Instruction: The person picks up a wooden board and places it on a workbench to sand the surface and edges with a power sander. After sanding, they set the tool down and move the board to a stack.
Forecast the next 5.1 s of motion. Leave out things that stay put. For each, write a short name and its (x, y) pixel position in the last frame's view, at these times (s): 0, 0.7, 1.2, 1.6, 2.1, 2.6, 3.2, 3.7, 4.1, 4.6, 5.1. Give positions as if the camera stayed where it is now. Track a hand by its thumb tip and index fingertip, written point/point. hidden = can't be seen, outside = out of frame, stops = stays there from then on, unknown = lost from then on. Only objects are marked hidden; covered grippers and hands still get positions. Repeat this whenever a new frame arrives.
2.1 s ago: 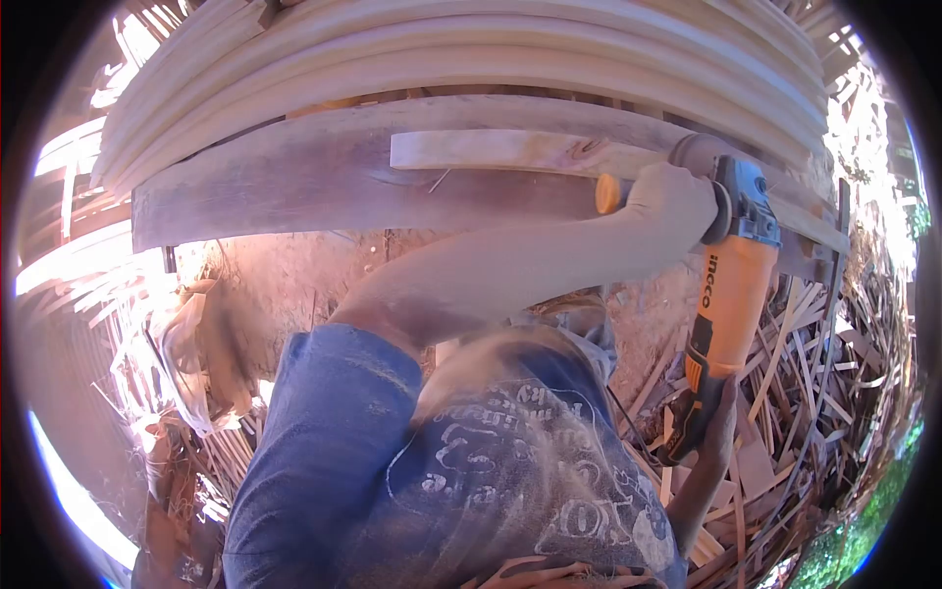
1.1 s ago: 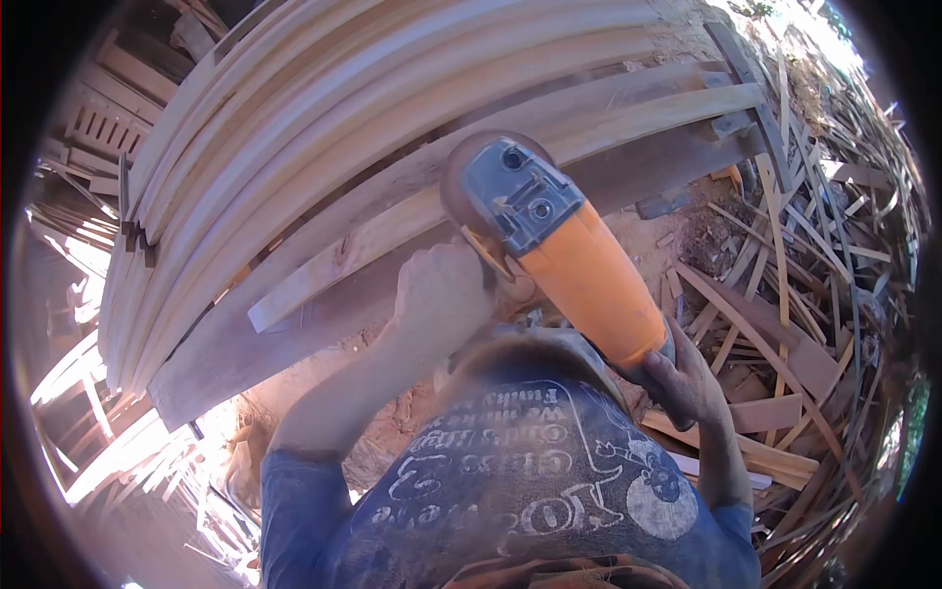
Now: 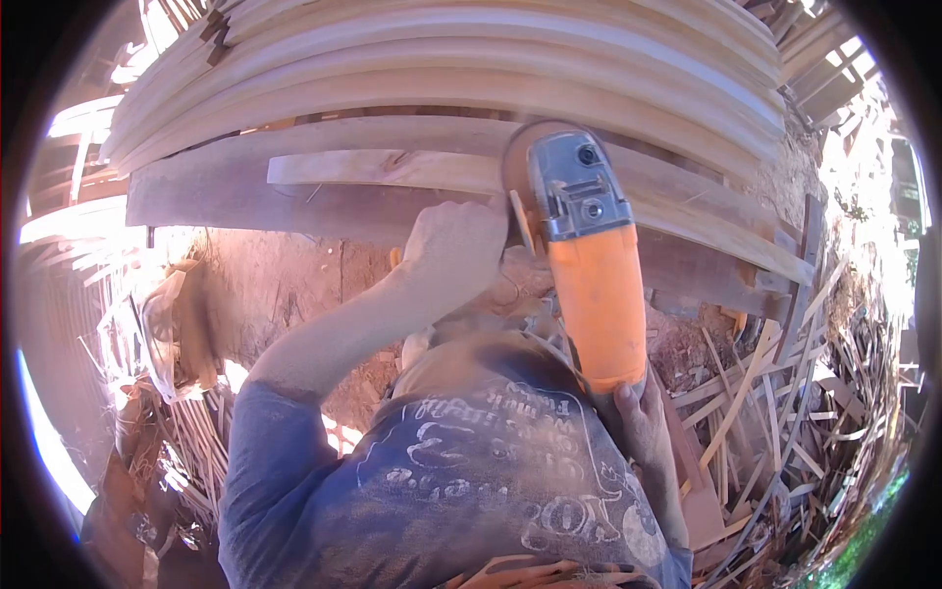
orange angle grinder sander: (596, 287) (389, 254) (742, 367) (805, 371) (720, 319) (425, 248) (288, 303) (283, 330) (285, 330) (300, 322) (312, 310)
pair of pale curved wooden boards with a knot: (508, 177) (508, 177) (508, 177) (508, 177) (508, 177) (508, 177) (508, 177) (502, 183) (500, 173) (506, 160) (484, 169)
left hand: (491, 249)/(485, 224) (321, 253)/(315, 246) (712, 314)/(709, 299) (808, 313)/(808, 304) (668, 268)/(668, 253) (336, 238)/(344, 237) (247, 338)/(251, 321) (248, 383)/(247, 377) (250, 384)/(249, 379) (254, 378)/(252, 372) (257, 348)/(256, 331)
right hand: (620, 385)/(618, 357) (432, 335)/(485, 302) (736, 430)/(722, 408) (796, 416)/(767, 418) (723, 397)/(694, 396) (477, 330)/(487, 321) (342, 304)/(383, 265) (438, 207)/(477, 167) (467, 219)/(443, 144) (477, 200)/(491, 154) (422, 319)/(450, 285)

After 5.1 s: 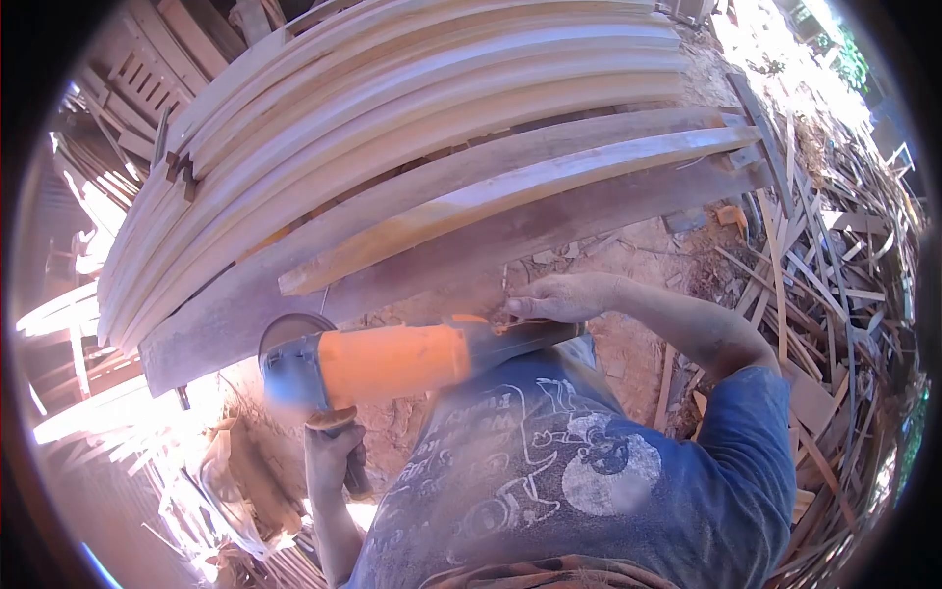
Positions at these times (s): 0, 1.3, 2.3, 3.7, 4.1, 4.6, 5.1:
orange angle grinder sander: (405, 361) (806, 198) (357, 290) (339, 285) (554, 241) (772, 200) (777, 194)
left hand: (359, 429)/(350, 415) (764, 148)/(759, 139) (291, 322)/(286, 316) (280, 316)/(276, 308) (453, 241)/(441, 228) (724, 158)/(720, 155) (727, 145)/(727, 145)
right hand: (515, 311)/(516, 284) (824, 238)/(809, 255) (419, 331)/(444, 293) (393, 321)/(413, 291) (615, 304)/(616, 287) (797, 262)/(778, 271) (801, 243)/(781, 262)

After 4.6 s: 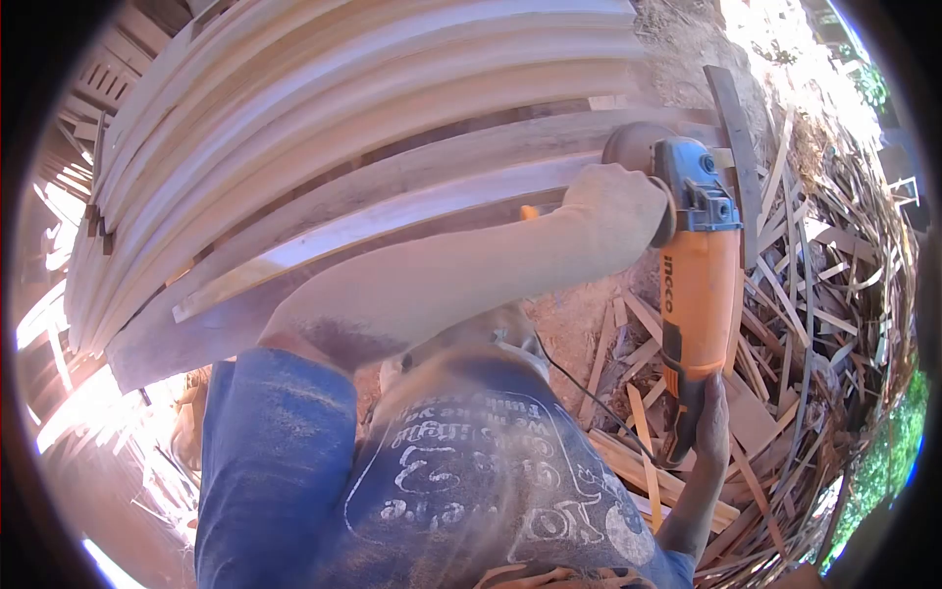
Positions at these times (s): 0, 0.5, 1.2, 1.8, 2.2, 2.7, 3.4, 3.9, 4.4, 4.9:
orange angle grinder sander: (701, 292) (712, 284) (521, 300) (770, 273) (685, 270) (636, 277) (663, 286) (262, 337) (198, 357) (364, 372)
left hand: (629, 230)/(629, 219) (646, 205)/(648, 200) (428, 288)/(407, 277) (736, 208)/(736, 199) (621, 230)/(606, 212) (549, 257)/(532, 247) (561, 234)/(566, 218) (220, 325)/(216, 315) (178, 368)/(177, 363) (292, 308)/(298, 297)
right hand: (712, 373)/(688, 365) (729, 349)/(694, 359) (586, 390)/(600, 335) (780, 333)/(748, 343) (711, 348)/(695, 323) (689, 354)/(678, 318) (698, 352)/(667, 355) (311, 390)/(339, 382) (223, 397)/(243, 358) (431, 448)/(426, 438)

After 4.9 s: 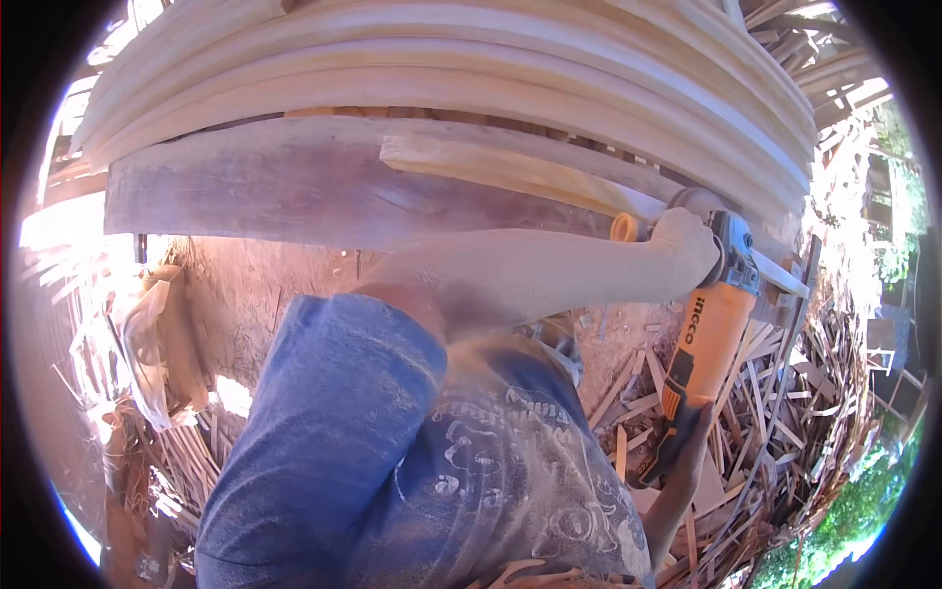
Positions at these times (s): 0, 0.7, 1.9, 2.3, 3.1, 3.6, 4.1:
orange angle grinder sander: (709, 339) (503, 229) (802, 360) (807, 357) (657, 303) (376, 347) (366, 403)
pair of pale curved wooden boards with a knot: (633, 200) (633, 200) (633, 200) (633, 200) (633, 200) (633, 200) (635, 224)
left hand: (676, 265)/(675, 258) (373, 206)/(374, 199) (803, 319)/(802, 312) (805, 315)/(804, 306) (574, 317)/(567, 289) (361, 412)/(353, 404) (360, 426)/(361, 427)
right hand: (710, 405)/(671, 405) (568, 300)/(555, 285) (793, 399)/(773, 400) (800, 395)/(779, 397) (696, 362)/(677, 338) (624, 264)/(644, 219) (617, 234)/(633, 213)

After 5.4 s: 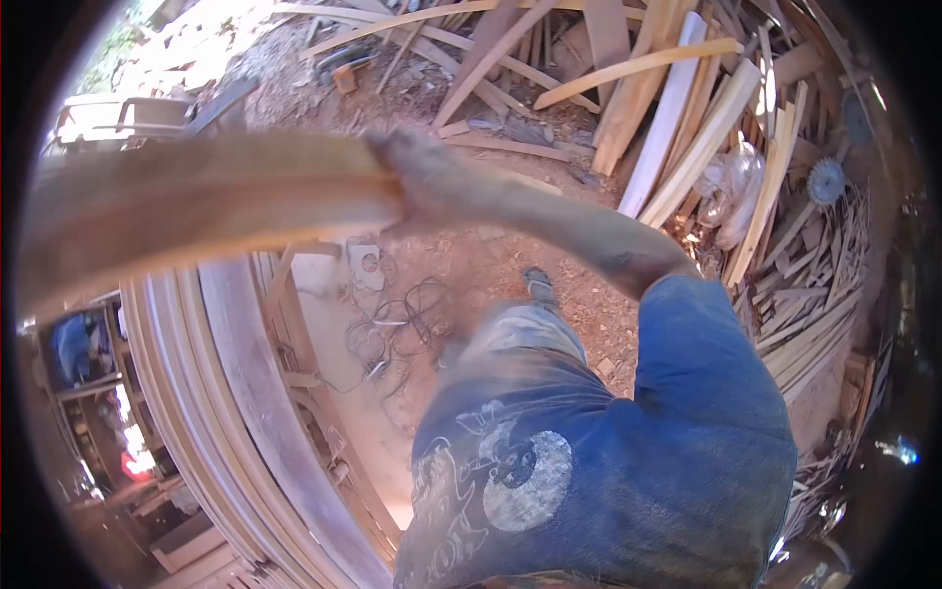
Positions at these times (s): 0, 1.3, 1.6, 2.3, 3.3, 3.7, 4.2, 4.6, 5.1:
orange angle grinder sander: hidden (479, 433) (484, 458) (492, 494) (452, 453) (476, 493) (494, 503) (394, 552) (292, 466)
pair of pale curved wooden boards with a knot: (302, 187) (726, 129) (710, 132) hidden hidden hidden hidden hidden hidden
pair of rough tan curved wooden boards: hidden hidden hidden (207, 477) (186, 421) (277, 380) (288, 377) (295, 351) (295, 351)
left hand: (392, 473)/(392, 474) (457, 407)/(453, 407) (433, 445)/(430, 446) (498, 497)/(498, 498) (454, 468)/(457, 470) (481, 491)/(481, 493) (512, 515)/(511, 517) (446, 586)/(441, 582) (323, 523)/(320, 521)
right hand: (394, 235)/(371, 140) (686, 156)/(705, 158) (549, 177)/(570, 169) (244, 400)/(228, 388) (187, 427)/(169, 440) (256, 407)/(235, 421) (275, 426)/(244, 437) (378, 516)/(376, 489) (292, 429)/(320, 406)

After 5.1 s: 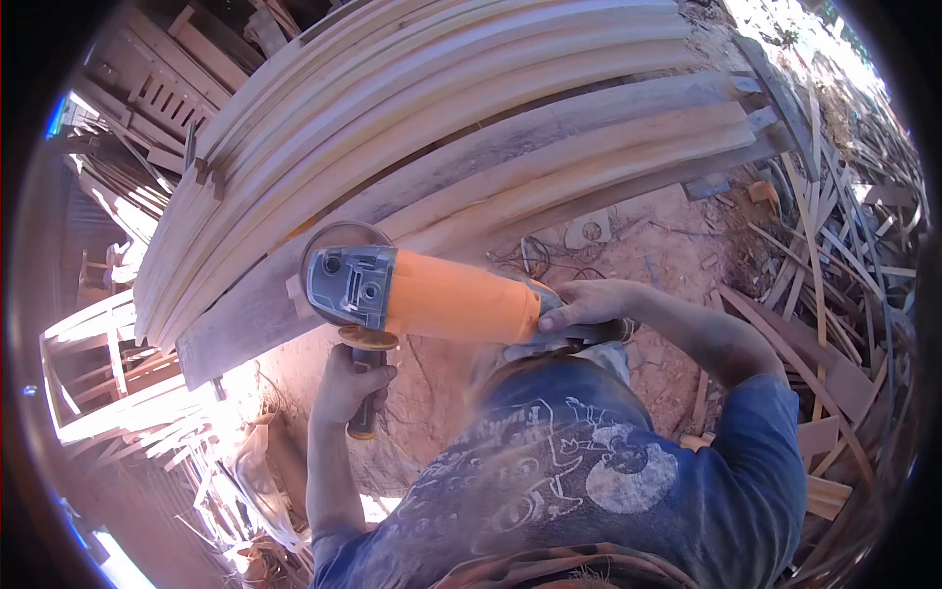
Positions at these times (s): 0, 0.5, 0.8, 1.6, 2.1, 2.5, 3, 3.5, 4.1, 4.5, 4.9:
orange angle grinder sander: (461, 302) (720, 181) (794, 178) (405, 271) (404, 273) (668, 205) (797, 184) (564, 227) (718, 201) (804, 189) (672, 200)
left hand: (393, 373)/(381, 352) (653, 177)/(644, 167) (743, 129)/(738, 129) (342, 297)/(340, 288) (347, 299)/(345, 289) (583, 182)/(578, 175) (742, 134)/(741, 130) (477, 239)/(469, 227) (643, 179)/(631, 177) (758, 136)/(755, 134) (594, 195)/(580, 188)
right hand: (540, 326)/(545, 324) (767, 241)/(760, 233) (816, 225)/(805, 234) (444, 309)/(473, 284) (444, 311)/(488, 282) (708, 259)/(707, 254) (823, 232)/(807, 257) (633, 267)/(639, 242) (759, 250)/(748, 243) (828, 243)/(813, 257) (729, 244)/(719, 234)

